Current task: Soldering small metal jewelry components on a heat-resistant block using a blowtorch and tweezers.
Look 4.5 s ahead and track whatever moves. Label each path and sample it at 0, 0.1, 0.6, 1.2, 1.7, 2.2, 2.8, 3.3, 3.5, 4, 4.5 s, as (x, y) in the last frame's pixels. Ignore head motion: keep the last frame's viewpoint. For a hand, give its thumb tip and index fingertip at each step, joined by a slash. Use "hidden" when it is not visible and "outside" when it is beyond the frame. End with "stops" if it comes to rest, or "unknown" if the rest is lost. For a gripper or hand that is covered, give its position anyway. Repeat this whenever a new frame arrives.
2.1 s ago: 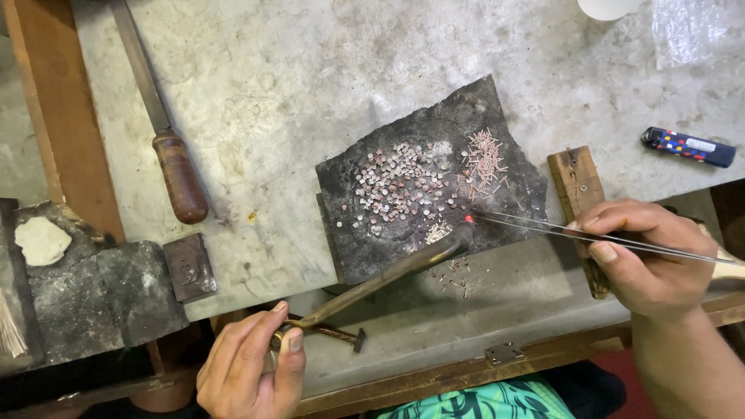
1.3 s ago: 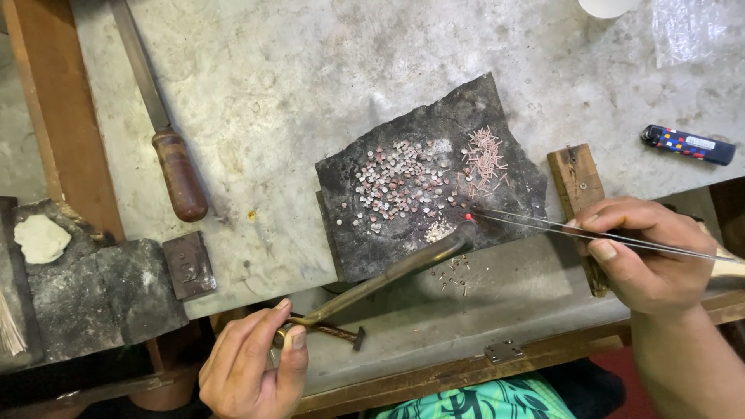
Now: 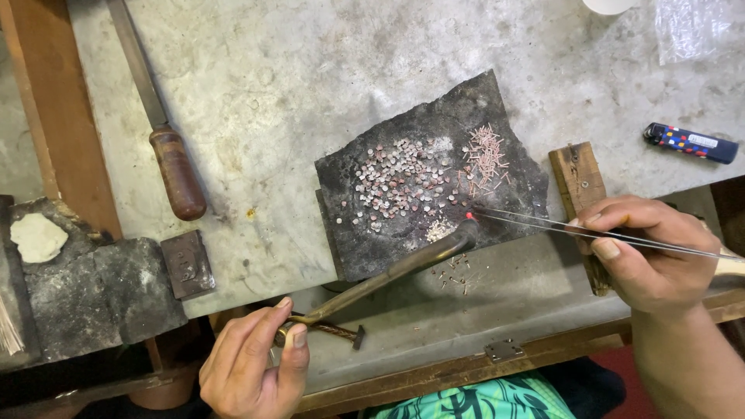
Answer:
brass blowtorch: (357, 290) (357, 290) (358, 290) (358, 288) (354, 287) (358, 284) (359, 284) (317, 272) (281, 262) stops
long steel tweezers: (607, 235) (606, 235) (607, 235) (610, 233) (613, 232) (612, 231) (617, 233) (619, 235) (622, 255) (594, 290) (594, 288)
left hand: (300, 324)/(286, 303) (301, 323)/(287, 304) (300, 323)/(288, 304) (302, 322)/(289, 303) (299, 320)/(287, 302) (303, 320)/(291, 301) (304, 318)/(293, 300) (264, 319)/(255, 299) (237, 316)/(233, 295) (238, 308)/(236, 289) (238, 308)/(236, 291)
right hand: (600, 241)/(595, 223) (601, 240)/(596, 222) (600, 240)/(595, 222) (603, 239)/(599, 221) (606, 237)/(601, 219) (606, 238)/(599, 220) (613, 237)/(606, 223) (617, 240)/(608, 224) (625, 261)/(614, 230) (563, 283)/(579, 274) (573, 281)/(578, 273)

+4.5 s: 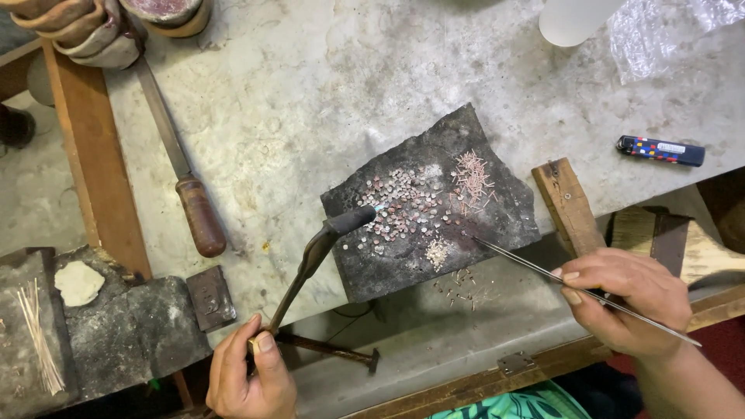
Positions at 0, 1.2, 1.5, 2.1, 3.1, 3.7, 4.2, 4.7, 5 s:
brass blowtorch: (296, 286) (296, 283) (295, 284) (295, 287) (294, 292) (363, 303) (377, 293) stops
long steel tweezers: (587, 292) (590, 334) (590, 326) (601, 300) (601, 317) (605, 306) stops
tiny metal stud pin: (471, 237) (478, 254) (477, 249) (477, 239) (484, 237) stops
left hand: (259, 335)/(256, 319) (258, 336)/(256, 319) (259, 337)/(255, 320) (258, 339)/(256, 322) (258, 344)/(256, 325) (310, 342)/(299, 322) (322, 329)/(311, 310) stops
right hand: (567, 287)/(570, 279) (585, 354)/(578, 338) (568, 329)/(579, 324) (583, 300)/(583, 288) (583, 311)/(582, 296) (591, 301)/(589, 287) stops

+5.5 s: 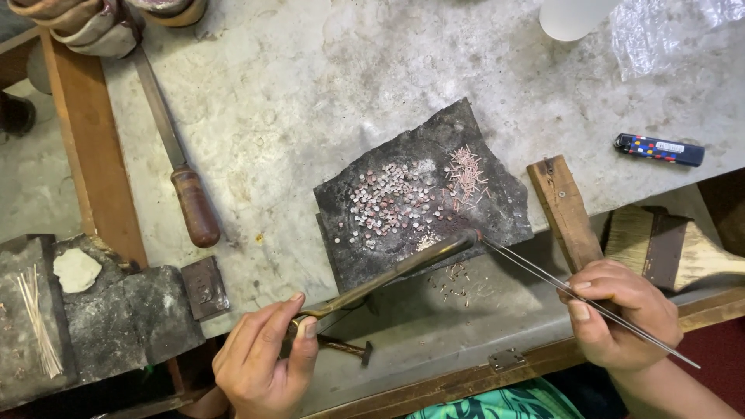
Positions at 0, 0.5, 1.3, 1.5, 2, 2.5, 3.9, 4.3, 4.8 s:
brass blowtorch: (367, 286) (365, 289) (370, 287) (371, 288) (371, 288) (353, 288) (305, 287) stops
left hand: (312, 322)/(300, 300) (312, 324)/(300, 302) (315, 321)/(304, 299) (316, 322)/(304, 301) (316, 323)/(305, 301) (299, 322)/(289, 303) (257, 333)/(252, 313) stops

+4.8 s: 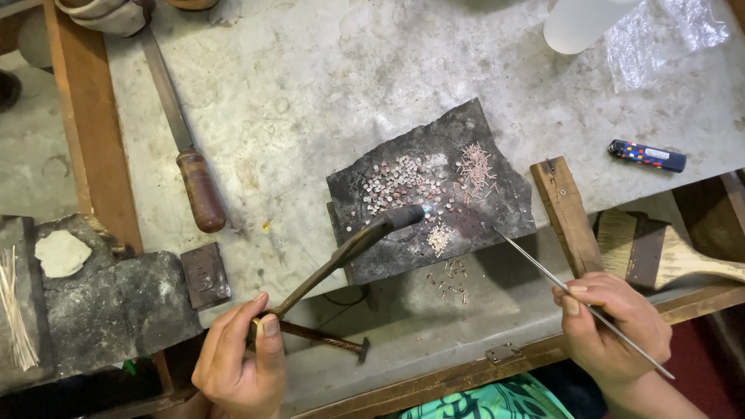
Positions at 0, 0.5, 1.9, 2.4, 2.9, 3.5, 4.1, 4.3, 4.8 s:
brass blowtorch: (319, 275) (377, 287) (375, 284) (347, 282) (346, 280) (375, 283) (372, 281) (358, 279) (344, 278)
long steel tweezers: (583, 303) (581, 309) (576, 313) (572, 309) (573, 309) (571, 306) (579, 301) (586, 287) (604, 289)
tiny metal stud pin: (483, 225) (483, 225) (483, 225) (483, 225) (483, 225) (493, 223) (503, 221) (506, 220) (512, 234)
left hand: (270, 319)/(261, 301) (324, 318)/(314, 299) (322, 316)/(312, 298) (295, 320)/(287, 302) (292, 319)/(284, 301) (322, 314)/(314, 296) (321, 314)/(311, 296) (306, 318)/(294, 297) (292, 317)/(285, 299)
right hand: (569, 296)/(574, 290) (567, 303)/(575, 294) (561, 305)/(571, 302) (557, 304)/(569, 298) (561, 304)/(570, 298) (558, 300)/(569, 296) (567, 297)/(577, 290) (573, 284)/(584, 274) (588, 287)/(594, 273)

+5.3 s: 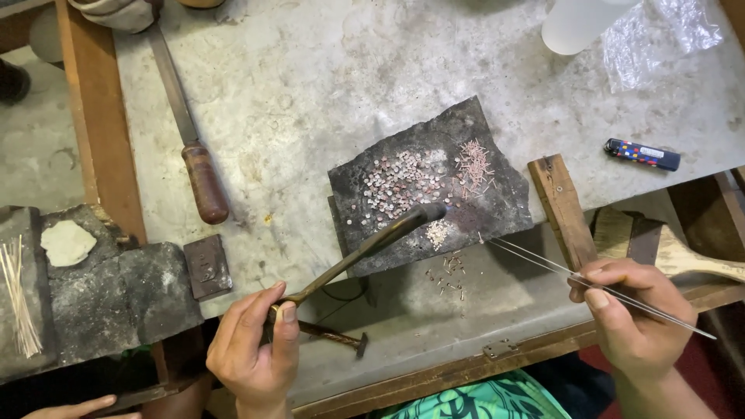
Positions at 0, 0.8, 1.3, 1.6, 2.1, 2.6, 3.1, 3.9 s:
brass blowtorch: (339, 268) (336, 267) (325, 263) (326, 261) (346, 272) (354, 269) (351, 270) (331, 266)
long steel tweezers: (601, 287) (586, 285) (584, 270) (565, 260) (586, 269) (578, 267) (581, 269) (583, 243)
left hand: (287, 307)/(281, 289) (287, 310)/(279, 290) (278, 306)/(272, 288) (277, 303)/(270, 288) (297, 304)/(289, 285) (305, 299)/(296, 283) (303, 299)/(292, 282) (281, 299)/(273, 284)
right hand: (593, 291)/(596, 278) (577, 290)/(570, 276) (555, 264)/(566, 254) (536, 261)/(545, 245) (559, 272)/(566, 255) (556, 265)/(561, 257) (560, 271)/(566, 257) (566, 244)/(572, 231)

